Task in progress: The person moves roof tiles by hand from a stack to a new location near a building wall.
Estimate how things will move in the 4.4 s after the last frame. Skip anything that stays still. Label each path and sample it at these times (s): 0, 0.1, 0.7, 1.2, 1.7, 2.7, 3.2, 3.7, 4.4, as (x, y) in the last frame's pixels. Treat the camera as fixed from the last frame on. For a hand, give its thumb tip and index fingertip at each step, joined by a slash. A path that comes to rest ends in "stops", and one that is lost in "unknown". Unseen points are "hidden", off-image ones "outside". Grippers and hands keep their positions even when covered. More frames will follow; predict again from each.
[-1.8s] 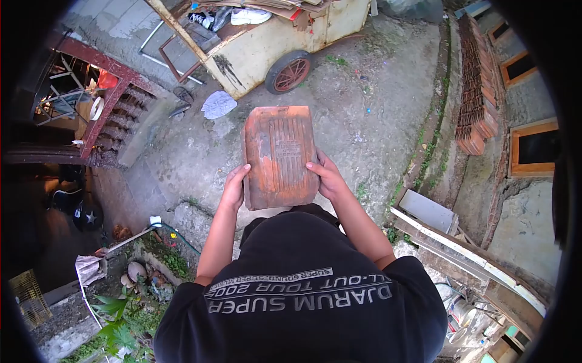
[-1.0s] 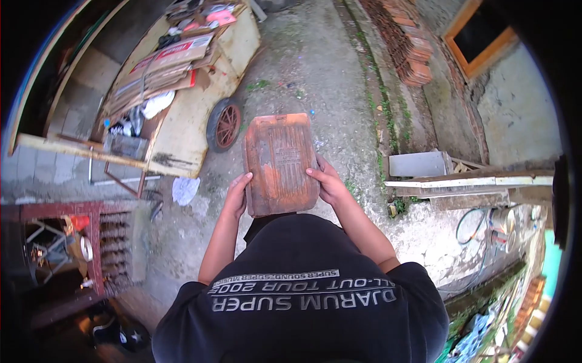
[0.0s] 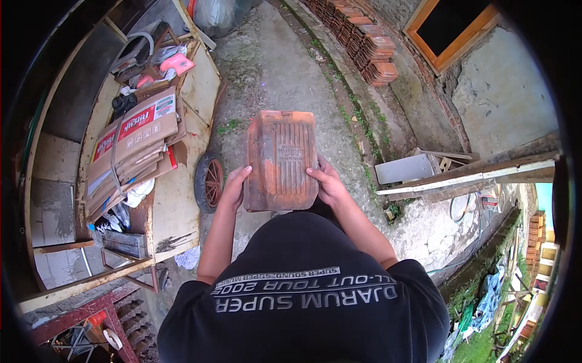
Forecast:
ribbed terracotta roof tile: (282, 161) (286, 151) (301, 87) (332, 68) (360, 44) (331, 16) (337, 7) (353, 8) (372, 11)
left hand: (250, 168)/(258, 167) (253, 158)/(261, 158) (273, 91)/(278, 95) (308, 64)/(311, 71) (337, 35)/(339, 43) (313, 12)/(315, 18) (322, 2)/(323, 8) (339, 2)/(339, 8) (364, 5)/(364, 10)
right hand: (309, 170)/(308, 152) (313, 160)/(310, 143) (327, 88)/(321, 83) (356, 74)/(352, 72) (375, 49)/(373, 49) (346, 16)/(343, 18) (350, 8)/(347, 10) (365, 10)/(363, 13) (379, 13)/(381, 17)

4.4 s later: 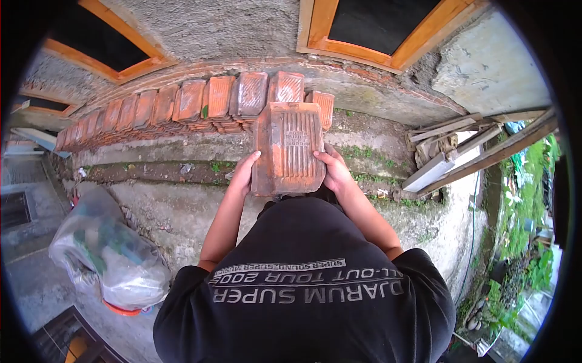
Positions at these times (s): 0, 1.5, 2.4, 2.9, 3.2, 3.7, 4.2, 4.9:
ribbed terracotta roof tile: (288, 149) (334, 111) (323, 141) (323, 112) (318, 109) stops
left hand: (258, 152)/(267, 154) (315, 110)/(318, 117) (307, 145)/(309, 152) (301, 125)/(305, 134) (300, 121)/(310, 121) (299, 122)/(306, 116) (283, 151)/(287, 151) (244, 173)/(245, 174)
right hand: (316, 153)/(313, 140) (355, 108)/(346, 109) (338, 140)/(334, 142) (334, 115)/(333, 113) (328, 111)/(328, 108) (331, 107)/(329, 108) (346, 130)/(350, 131) (376, 176)/(383, 173)

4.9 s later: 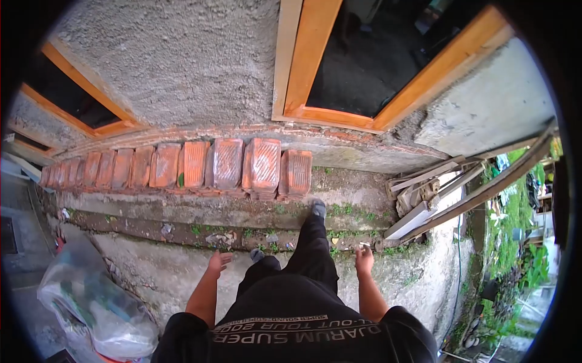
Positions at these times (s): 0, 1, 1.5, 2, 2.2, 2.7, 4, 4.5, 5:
left hand: (225, 252)/(226, 250) (251, 271)/(244, 255) (266, 271)/(257, 255) (245, 281)/(244, 276) (244, 281)/(241, 278) (272, 278)/(270, 269) (343, 299)/(336, 295) (413, 284)/(410, 278) (427, 287)/(423, 283)
right hand: (357, 250)/(363, 245) (361, 299)/(356, 301) (361, 308)/(358, 306) (322, 339)/(321, 337) (307, 351)/(308, 348) (293, 357)/(292, 354) outside/(346, 361) (385, 357)/(381, 355) (390, 353)/(385, 351)

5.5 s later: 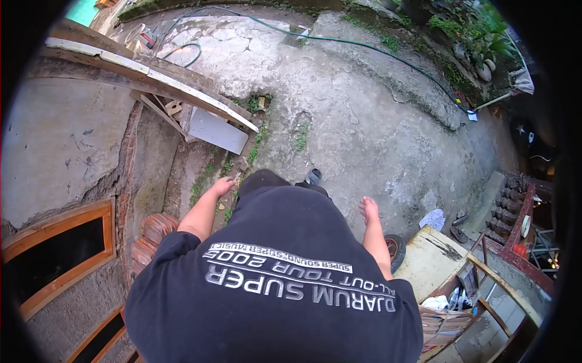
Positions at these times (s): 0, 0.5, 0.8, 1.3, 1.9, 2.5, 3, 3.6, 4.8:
left hand: (237, 182)/(235, 179) (258, 172)/(256, 171) (269, 133)/(266, 136) (269, 68)/(267, 71) (251, 83)/(251, 91) (256, 31)/(254, 38) (263, 41)/(269, 43) (191, 14)/(190, 21) outside/(175, 5)
right hand: (363, 197)/(363, 197) (369, 195)/(369, 196) (380, 166)/(380, 167) (375, 108)/(376, 112) (367, 72)/(369, 78) (343, 1)/(344, 6) outside outside outside

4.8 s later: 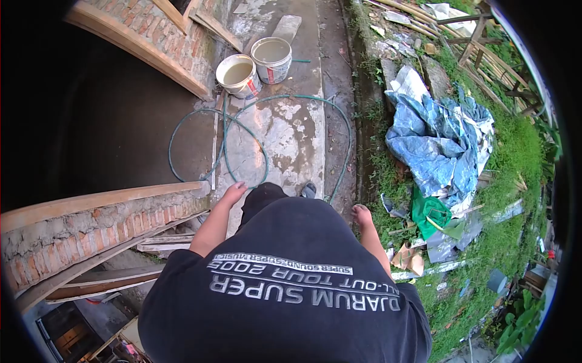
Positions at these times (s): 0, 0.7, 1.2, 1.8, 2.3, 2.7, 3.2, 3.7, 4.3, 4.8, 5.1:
left hand: (247, 187)/(245, 182) (260, 137)/(259, 142) (255, 89)/(254, 92) (261, 68)/(258, 74) (272, 41)/(271, 46) (271, 54)/(273, 57) outside/(273, 3) (269, 9)/(269, 13) outside outside outside
right hand: (355, 205)/(354, 204) (360, 184)/(358, 186) (362, 130)/(362, 133) (365, 90)/(365, 94) (368, 47)/(367, 51) (367, 57)/(368, 60) (364, 26)/(365, 29) (350, 12)/(352, 15) outside outside outside

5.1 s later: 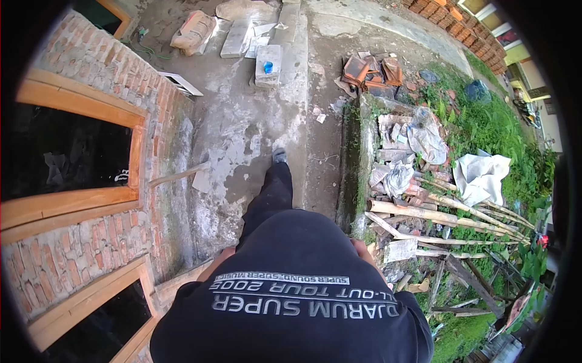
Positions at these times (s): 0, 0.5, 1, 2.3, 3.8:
left hand: (242, 251)/(241, 251) (230, 139)/(229, 140) (241, 95)/(239, 99) (260, 47)/(258, 53) (301, 5)/(299, 9)
right hand: (348, 239)/(348, 241) (351, 174)/(349, 175) (334, 180)/(334, 181) (356, 84)/(354, 88) (373, 29)/(372, 31)

